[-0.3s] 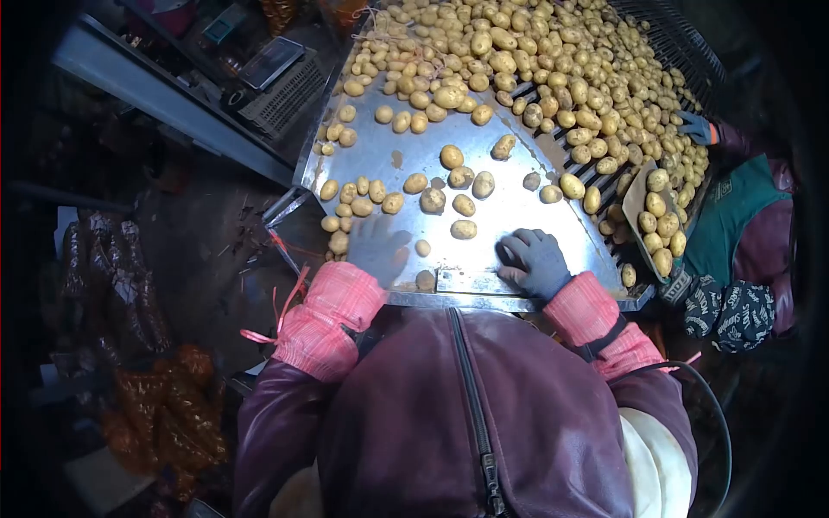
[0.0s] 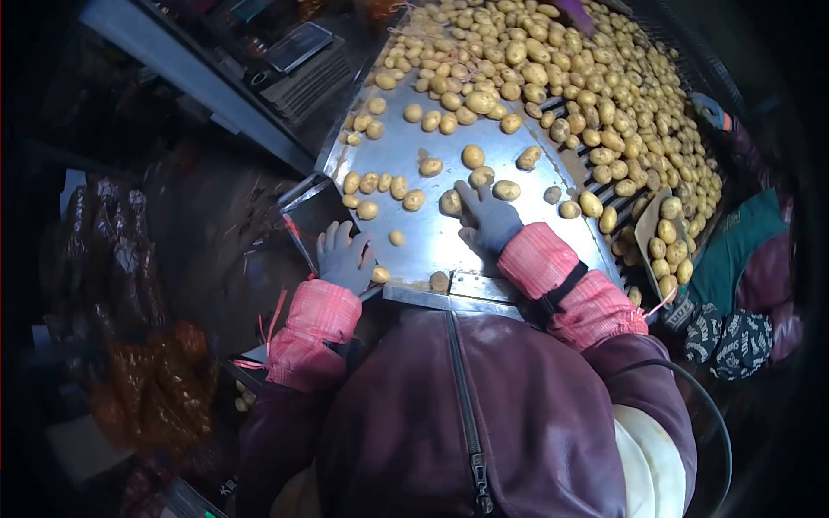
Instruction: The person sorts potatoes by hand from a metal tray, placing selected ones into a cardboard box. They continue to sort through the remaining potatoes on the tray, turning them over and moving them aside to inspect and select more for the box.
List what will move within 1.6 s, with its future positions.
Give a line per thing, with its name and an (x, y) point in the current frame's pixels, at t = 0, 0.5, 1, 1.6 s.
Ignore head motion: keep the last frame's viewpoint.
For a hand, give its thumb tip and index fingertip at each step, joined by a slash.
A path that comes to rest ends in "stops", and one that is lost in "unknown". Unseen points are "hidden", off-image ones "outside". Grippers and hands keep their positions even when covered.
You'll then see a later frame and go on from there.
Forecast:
blemished yellow potato: (482, 177) (482, 177) (433, 179) (386, 184)
round blemished potato: (451, 203) (368, 200) (368, 200) hidden
left hand: (371, 253)/(367, 236) (393, 259)/(382, 230) (435, 286)/(435, 259) (427, 279)/(430, 261)
right hand: (464, 234)/(463, 189) (446, 226)/(442, 187) (446, 206)/(441, 167) (447, 123)/(461, 97)

